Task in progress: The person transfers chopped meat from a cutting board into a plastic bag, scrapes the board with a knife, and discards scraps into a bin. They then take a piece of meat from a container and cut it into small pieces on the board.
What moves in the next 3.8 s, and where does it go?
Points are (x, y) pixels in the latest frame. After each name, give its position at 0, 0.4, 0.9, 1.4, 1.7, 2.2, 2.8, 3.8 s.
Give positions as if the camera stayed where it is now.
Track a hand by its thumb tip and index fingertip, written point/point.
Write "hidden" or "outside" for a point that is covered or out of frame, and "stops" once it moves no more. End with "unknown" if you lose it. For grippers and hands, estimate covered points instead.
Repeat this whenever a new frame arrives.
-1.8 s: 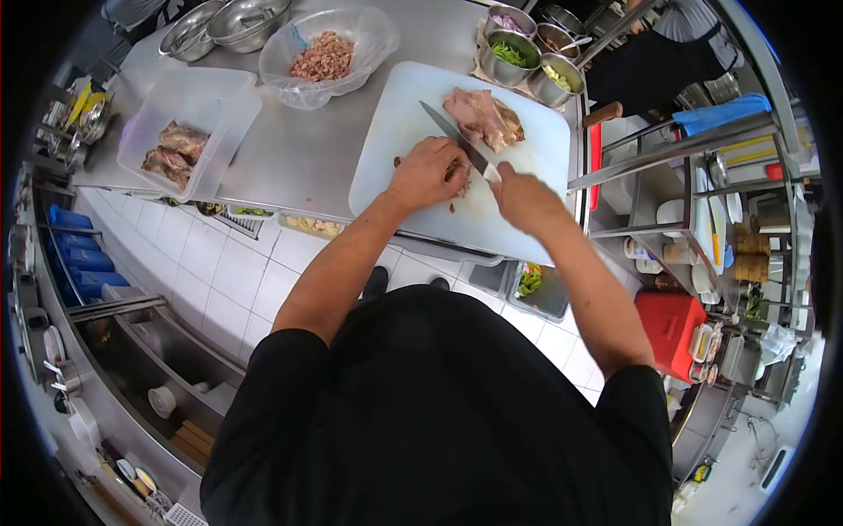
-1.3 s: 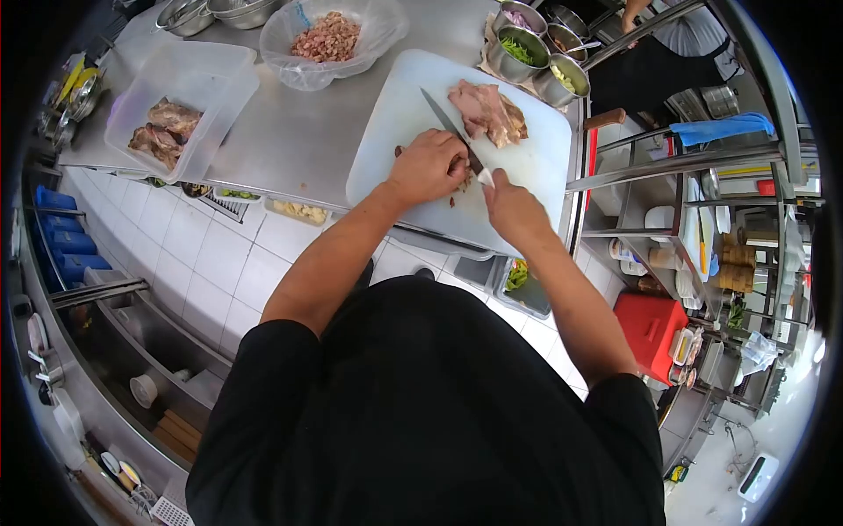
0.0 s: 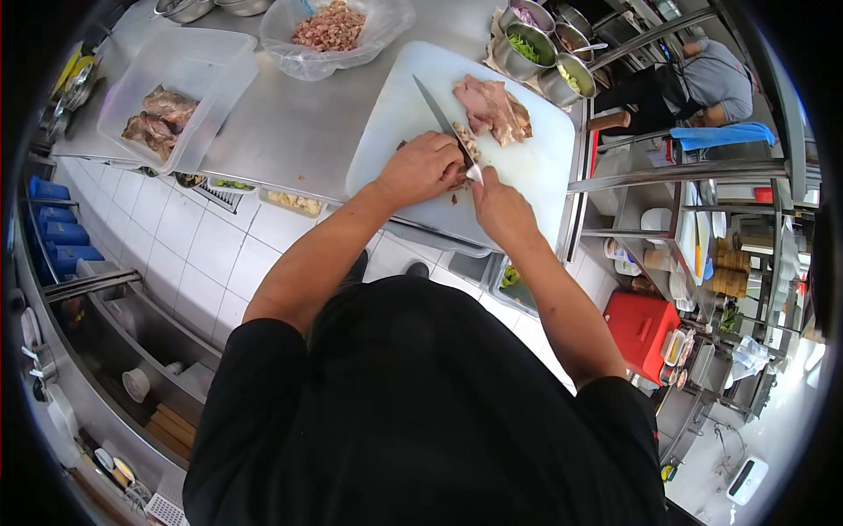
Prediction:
chef's knife with yellow handle: (460, 145) (457, 148) (457, 143) (463, 165) (450, 149) (454, 169) (462, 159) (463, 160)
bunch of sliced meat strips: (457, 172) (453, 174) (450, 174) (445, 173) (441, 173) (432, 178) (416, 168) (420, 171)
left hand: (451, 167)/(455, 159) (447, 168)/(451, 158) (447, 170)/(448, 161) (438, 170)/(440, 160) (435, 171)/(437, 161) (428, 175)/(432, 165) (417, 126)/(427, 117) (414, 160)/(426, 155)
right hand: (475, 185)/(488, 181) (473, 188)/(485, 183) (471, 176)/(484, 169) (475, 195)/(487, 195) (463, 178)/(475, 169) (464, 197)/(477, 197) (473, 190)/(483, 185) (467, 193)/(484, 185)

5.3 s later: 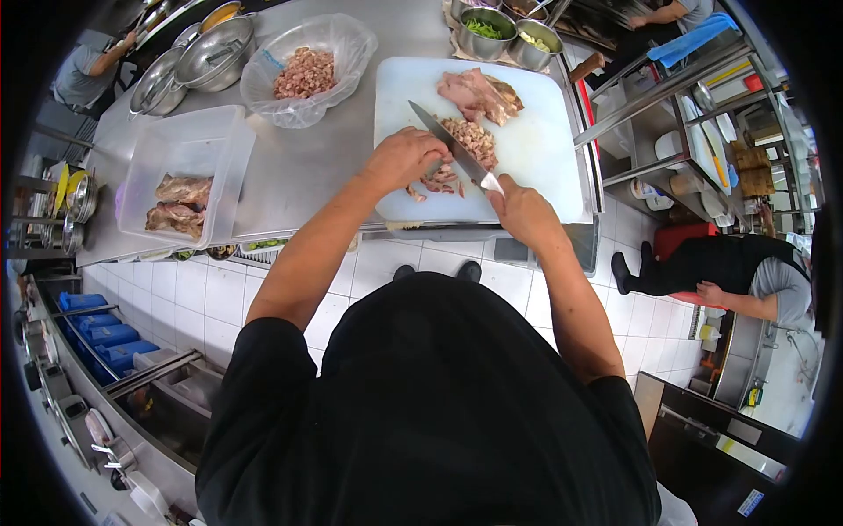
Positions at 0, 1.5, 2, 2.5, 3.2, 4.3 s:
chef's knife with yellow handle: (469, 163) (461, 135) (456, 134) (450, 142) (454, 143) (445, 150)
left hand: (439, 157)/(441, 154) (450, 158)/(445, 147) (442, 147)/(440, 145) (438, 149)/(436, 148) (427, 178)/(434, 151) (438, 182)/(439, 172)
right hand: (493, 195)/(504, 188) (480, 161)/(492, 152) (473, 161)/(482, 149) (465, 168)/(476, 156) (474, 166)/(479, 152) (463, 176)/(473, 171)

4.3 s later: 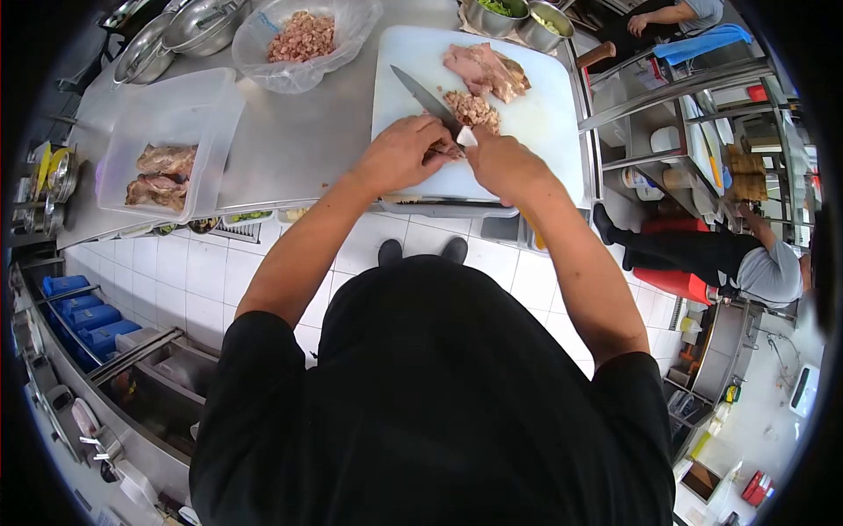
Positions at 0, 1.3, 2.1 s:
left hand: (441, 155)/(443, 145) (426, 167)/(425, 142) (434, 170)/(430, 144)
right hand: (470, 151)/(480, 147) (465, 149)/(477, 143) (462, 171)/(472, 163)

